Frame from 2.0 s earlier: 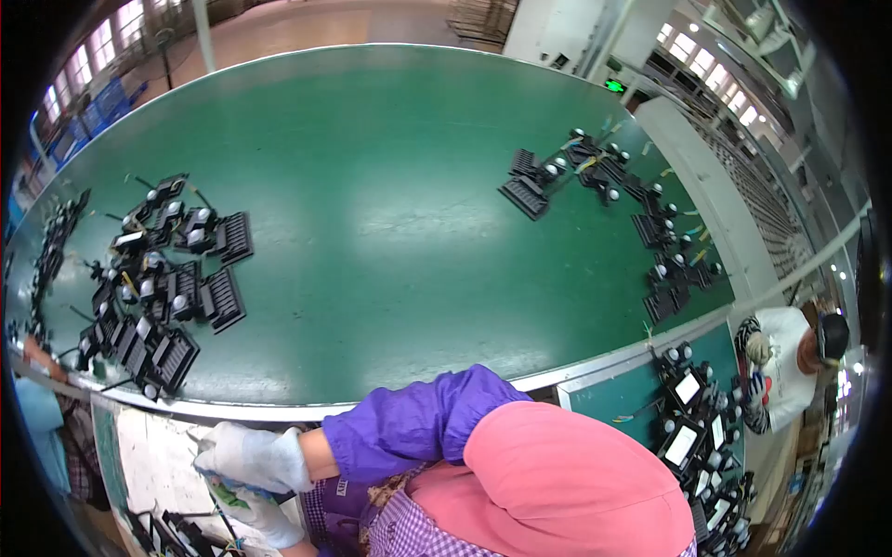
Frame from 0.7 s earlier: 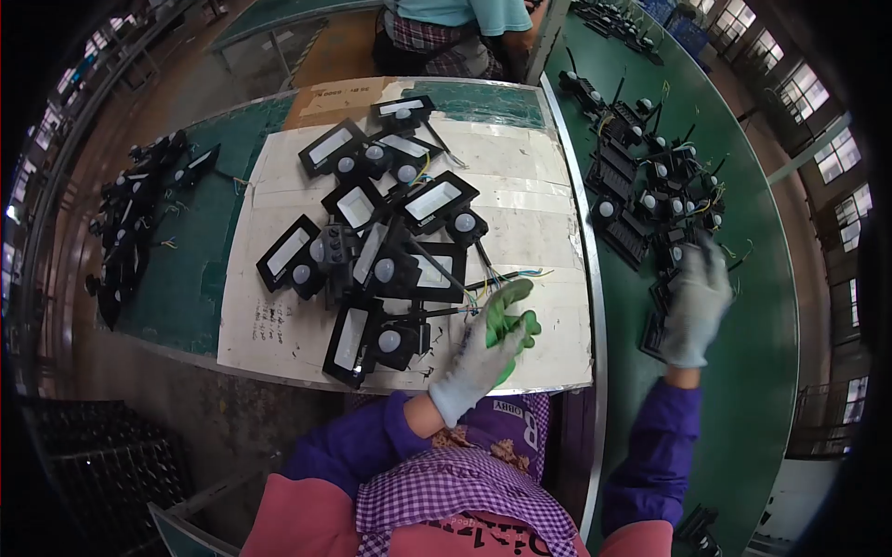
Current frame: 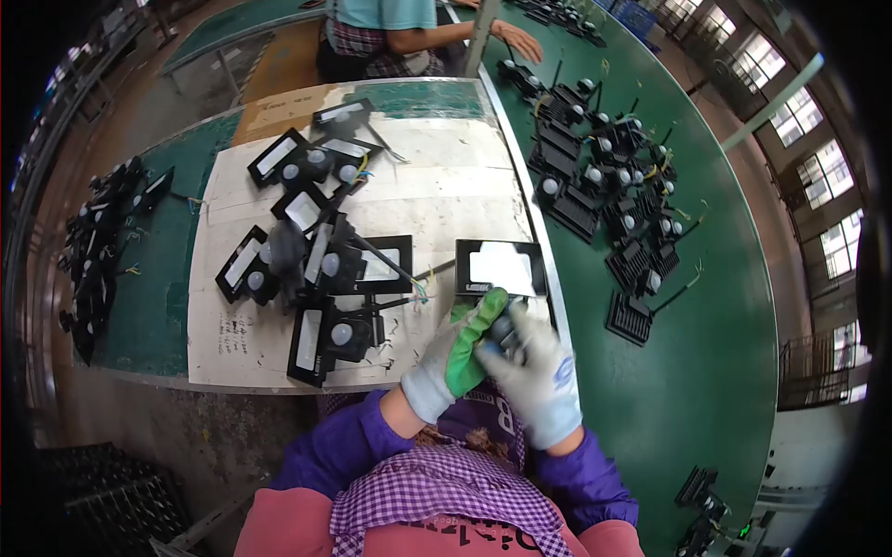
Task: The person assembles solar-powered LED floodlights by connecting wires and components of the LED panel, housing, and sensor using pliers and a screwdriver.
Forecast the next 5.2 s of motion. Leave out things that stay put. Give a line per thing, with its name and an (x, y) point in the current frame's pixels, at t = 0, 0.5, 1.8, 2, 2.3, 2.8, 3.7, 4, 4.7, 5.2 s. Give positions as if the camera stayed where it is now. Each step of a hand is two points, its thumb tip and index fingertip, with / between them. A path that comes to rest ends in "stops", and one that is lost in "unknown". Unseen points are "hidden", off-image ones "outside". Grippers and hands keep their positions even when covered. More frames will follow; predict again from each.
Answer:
black sensor floodlight: (499, 274) (496, 329) (512, 362) (513, 362) (494, 408) (471, 444) (487, 453) (492, 451) (494, 448) (498, 456)
small metal scraper blade: hidden (590, 340) (529, 337) (538, 344) (536, 368) (504, 416) (494, 415) (511, 413) (541, 410) (524, 408)
left hand: (484, 304)/(509, 299) (497, 346)/(506, 352) (525, 381)/(519, 357) (526, 383)/(522, 356) (504, 415)/(505, 404) (478, 447)/(481, 440) (501, 452)/(498, 448) (502, 457)/(501, 455) (502, 452)/(504, 439) (515, 463)/(513, 453)
right hand: (489, 350)/(512, 304) (595, 361)/(583, 346) (534, 339)/(534, 349) (542, 343)/(544, 352) (545, 373)/(550, 374) (512, 413)/(523, 410) (505, 420)/(513, 402) (516, 420)/(513, 402) (540, 421)/(531, 407) (540, 420)/(538, 418)

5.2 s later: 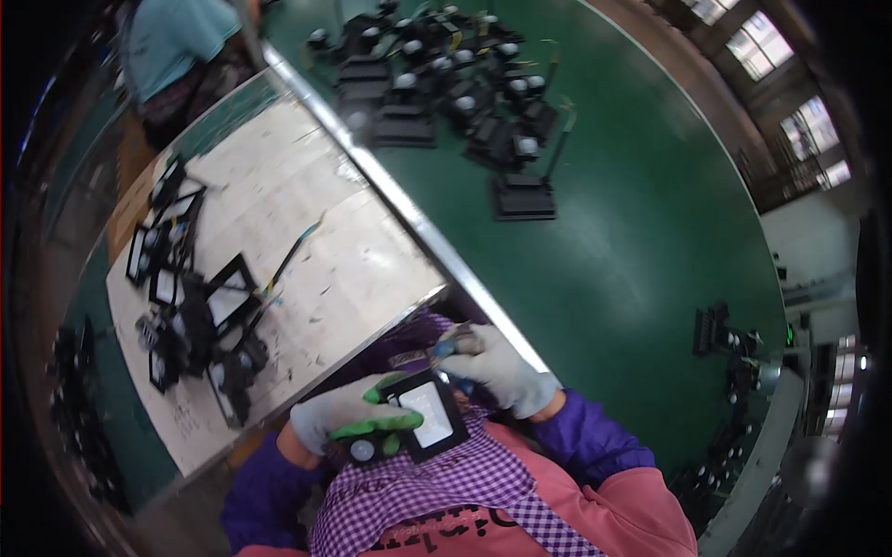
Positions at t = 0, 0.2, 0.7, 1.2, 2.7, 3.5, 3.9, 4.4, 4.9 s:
black sensor floodlight: (420, 418) (428, 416) (437, 411) (391, 335) (369, 287) (374, 284) (372, 292) stops
small metal scraper blade: (415, 358) (426, 357) (455, 317) (486, 300) (399, 195) (447, 210) (392, 269) (416, 266) (389, 295)
left hand: (424, 424)/(430, 409) (428, 419)/(434, 406) (433, 409)/(433, 406) (369, 338)/(388, 333) (391, 313)/(335, 248) (405, 310)/(341, 243) (395, 327)/(341, 254) stops
right hand: (438, 363)/(440, 359) (427, 348)/(437, 358) (446, 321)/(437, 332) (495, 305)/(479, 310) (372, 212)/(371, 228) (440, 215)/(436, 226) (412, 284)/(393, 263) (420, 272)/(423, 269) (401, 283)/(401, 272)

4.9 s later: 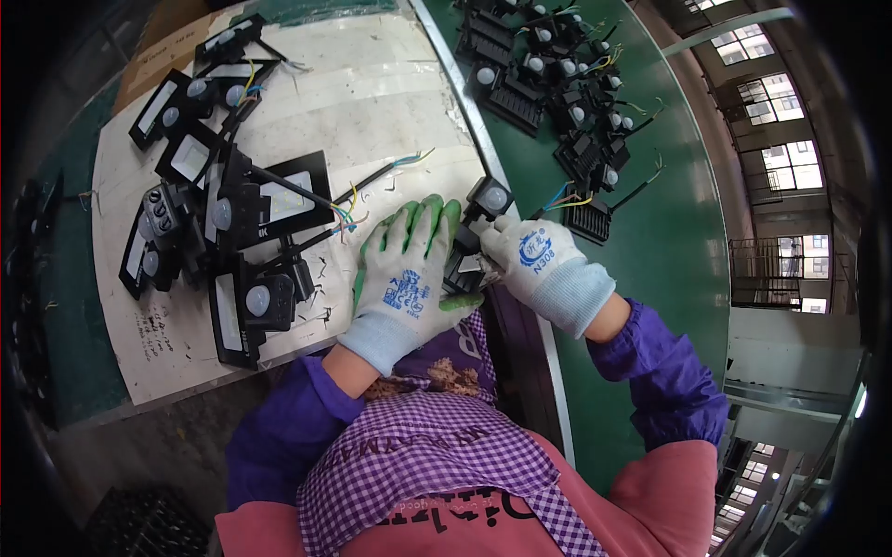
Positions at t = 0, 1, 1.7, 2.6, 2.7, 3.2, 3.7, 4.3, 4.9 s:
black sensor floodlight: (467, 256) (482, 248) (462, 221) (492, 213) (495, 211) (483, 194) (475, 188) (481, 188) (532, 182)
small metal scraper blade: (477, 265) (504, 236) hidden (572, 206) (574, 193) (582, 167) (588, 181) (576, 193) hidden
left hand: (474, 296)/(446, 203) (484, 286)/(463, 195) (493, 246)/(488, 222) (533, 232)/(531, 217) (534, 234)/(532, 210) (521, 226)/(523, 201) (532, 258)/(533, 219) (499, 240)/(514, 197) (498, 225)/(480, 201)
right hand: (497, 258)/(496, 247) (496, 241)/(495, 230) (541, 222)/(539, 194) (542, 212)/(531, 216) (545, 206)/(531, 217) (552, 176)/(545, 197) (556, 205)/(547, 210) (548, 202)/(527, 201) (544, 211)/(515, 198)

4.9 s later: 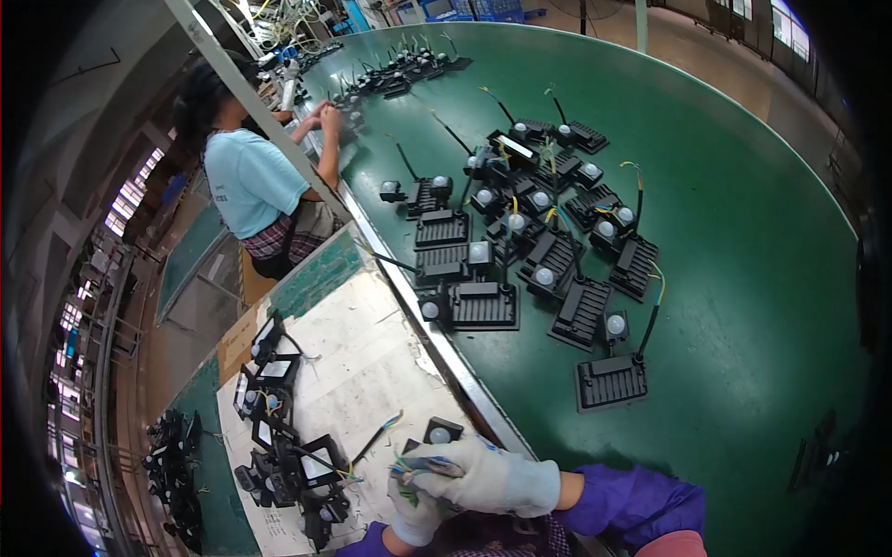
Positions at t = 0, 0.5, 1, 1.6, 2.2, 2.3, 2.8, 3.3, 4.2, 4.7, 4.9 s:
black sensor floodlight: (429, 446) (428, 465) (427, 483) (432, 465) (438, 448) (436, 449) (448, 446) (542, 336) stops
black sensor floodlight: (321, 462) (321, 462) (321, 462) (321, 462) (321, 462) (321, 462) (321, 462) (321, 462) (350, 390) (438, 415) (447, 487)
black sensor floodlight: (280, 470) (280, 470) (280, 470) (280, 470) (280, 470) (280, 470) (280, 470) (280, 470) (280, 470) (302, 422) (330, 426)
left hand: (423, 480)/(425, 453) (429, 478)/(397, 454) (421, 451)/(396, 416) (412, 452)/(397, 422) (460, 494)/(453, 461) (451, 496)/(444, 462) (458, 483)/(433, 431) (419, 536)/(414, 514) (350, 503)/(348, 489) (335, 484)/(303, 454) (369, 549)/(379, 495)
right hand: (415, 483)/(401, 471) (415, 463)/(417, 462) (420, 464)/(425, 460) (435, 487)/(432, 494) (440, 476)/(435, 479) (429, 473)/(428, 480) (435, 424)/(443, 439) (343, 409)/(356, 408) (359, 376)/(371, 381) (468, 393)/(471, 377) (472, 469)/(471, 462)

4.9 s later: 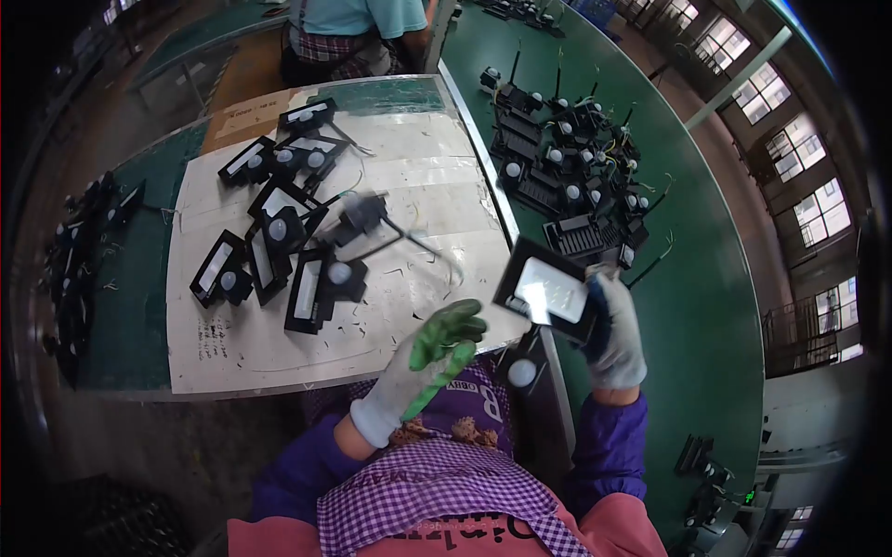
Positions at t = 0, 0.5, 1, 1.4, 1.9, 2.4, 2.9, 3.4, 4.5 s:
black sensor floodlight: (548, 295) (473, 319) (489, 333) (508, 354) (515, 381) (529, 396) (530, 429) (511, 461) (510, 467)
small metal scraper blade: hidden (599, 300) (565, 336) (564, 343) (554, 378) (556, 384) (554, 405) (559, 441) hidden
left hand: (460, 350)/(459, 296) (465, 357)/(471, 317) (482, 381)/(488, 331) (494, 377)/(495, 347) (517, 390)/(508, 371) (541, 408)/(537, 386) (531, 439)/(536, 417) (517, 468)/(522, 453) (512, 473)/(516, 462)
right hand: (593, 275)/(582, 274) (588, 310)/(570, 307) (575, 348)/(560, 353) (573, 351)/(563, 364) (561, 385)/(562, 384) (564, 391)/(565, 392) (560, 411)/(557, 408) (567, 453)/(569, 449) (574, 464)/(572, 454)

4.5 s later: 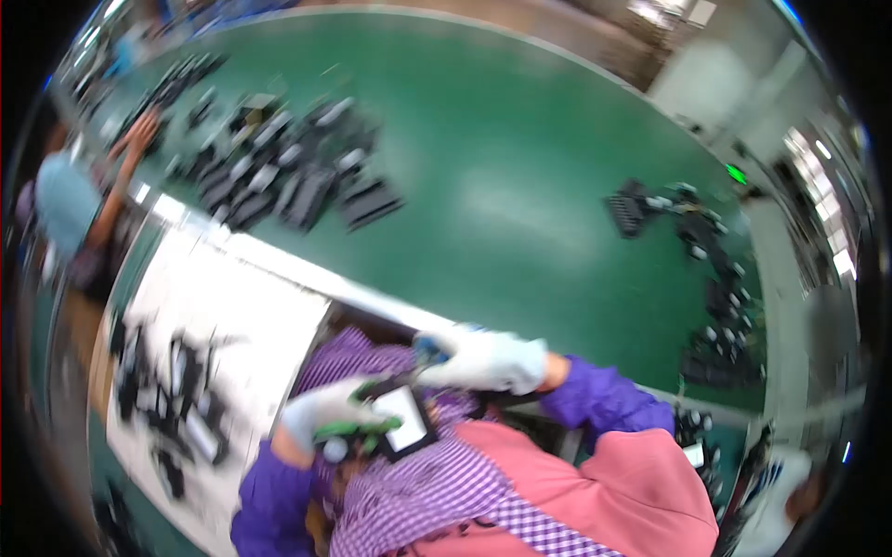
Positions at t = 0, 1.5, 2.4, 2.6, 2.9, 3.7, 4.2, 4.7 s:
black sensor floodlight: (396, 422) (274, 338) (207, 349) (237, 352) (268, 334) (276, 319) (273, 329) (269, 330)
small metal scraper blade: hidden (351, 300) hidden hidden hidden hidden (294, 328) hidden
left hand: (396, 427)/(404, 410) (246, 344)/(269, 321) (203, 379)/(228, 338) (276, 387)/(190, 363) (307, 357)/(233, 318) (302, 328)/(245, 300) (302, 342)/(235, 315) (296, 339)/(233, 320)
right hand: (419, 377)/(424, 365) (342, 318)/(339, 322) (215, 357)/(194, 315) (221, 280)/(223, 293) (238, 283)/(241, 302) (251, 292)/(247, 277) (302, 336)/(288, 313) (309, 337)/(282, 311)

